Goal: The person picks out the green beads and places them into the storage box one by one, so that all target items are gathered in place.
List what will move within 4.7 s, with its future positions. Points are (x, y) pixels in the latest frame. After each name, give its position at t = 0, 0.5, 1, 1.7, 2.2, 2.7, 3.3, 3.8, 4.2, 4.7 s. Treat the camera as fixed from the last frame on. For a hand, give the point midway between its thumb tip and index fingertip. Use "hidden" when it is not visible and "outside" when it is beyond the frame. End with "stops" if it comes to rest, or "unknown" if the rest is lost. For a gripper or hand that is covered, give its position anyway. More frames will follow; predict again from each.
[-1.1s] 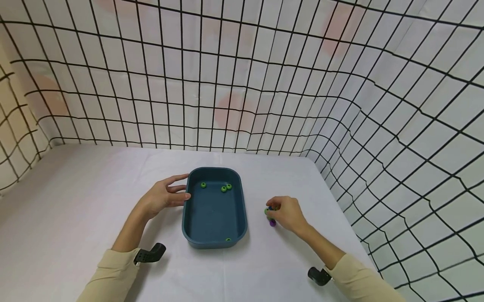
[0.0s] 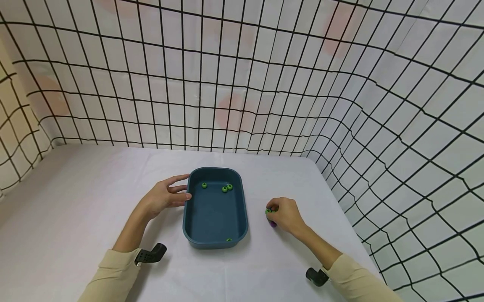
green bead: (268, 211) (267, 201) (262, 191) (245, 181) (232, 183) (233, 185) (233, 185) (231, 191) stops
right hand: (271, 211) (269, 203) (263, 191) (248, 181) (234, 183) (235, 185) (235, 185) (235, 186) (236, 185) (248, 185)

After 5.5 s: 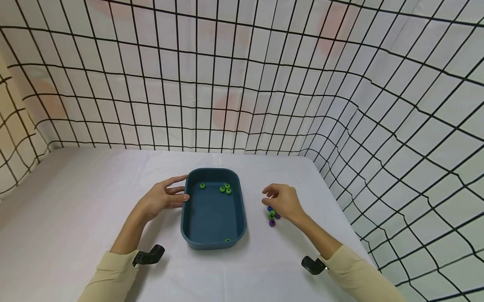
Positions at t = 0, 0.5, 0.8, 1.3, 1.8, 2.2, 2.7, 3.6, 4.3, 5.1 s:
green bead: (271, 218) (271, 218) (271, 218) (271, 217) (271, 217) (270, 217) (268, 210) (247, 187) (232, 185) (232, 188)
right hand: (266, 196) (274, 209) (275, 214) (276, 217) (274, 218) (274, 218) (271, 212) (249, 188) (237, 185) (235, 188)

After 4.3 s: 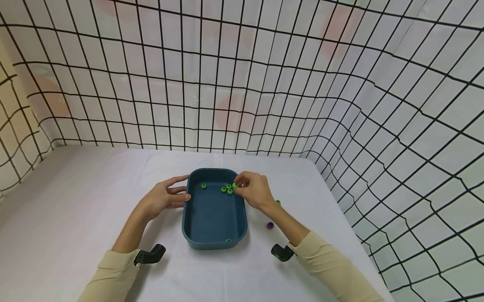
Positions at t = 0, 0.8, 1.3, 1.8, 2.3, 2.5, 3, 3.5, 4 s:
green bead: (234, 185) (234, 189) (228, 197) stops
right hand: (239, 186) (237, 188) (237, 189) (237, 188) (250, 189) (257, 192) (272, 205) (276, 211) (276, 214)

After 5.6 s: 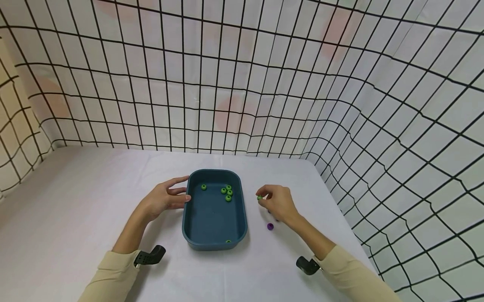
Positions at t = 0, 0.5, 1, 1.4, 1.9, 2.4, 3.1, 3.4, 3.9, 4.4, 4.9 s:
green bead: (259, 198) (247, 191) (236, 192) (229, 193) (230, 195) (234, 239) stops
right hand: (262, 197) (249, 190) (238, 190) (233, 193) (233, 195) (233, 195) (243, 193) (253, 194) (270, 198) (281, 200) (281, 197)

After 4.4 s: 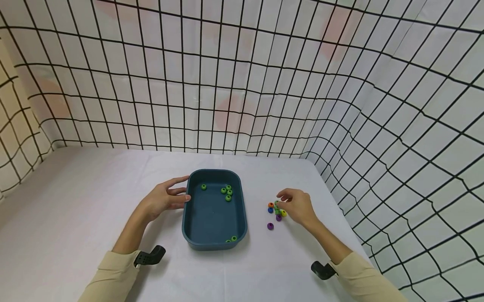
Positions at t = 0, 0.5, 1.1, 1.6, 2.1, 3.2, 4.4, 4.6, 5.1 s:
green bead: (277, 204) (277, 204) (277, 204) (277, 203) (277, 203) (278, 199) (249, 181) (243, 181) (235, 189)
right hand: (281, 200) (281, 197) (282, 202) (282, 203) (281, 204) (280, 200) (251, 182) (245, 183) (237, 191)

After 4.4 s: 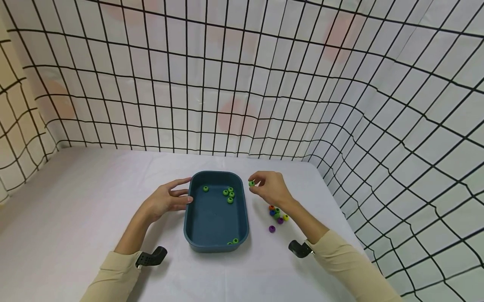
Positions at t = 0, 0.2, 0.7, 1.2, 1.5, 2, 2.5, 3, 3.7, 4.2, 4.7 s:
green bead: (252, 184) (246, 184) (238, 192) (236, 196) (237, 196) (232, 224) stops
right hand: (253, 185) (247, 185) (239, 193) (238, 197) (237, 197) (237, 197) (244, 196) (255, 196) (276, 201) (280, 210) (280, 215)

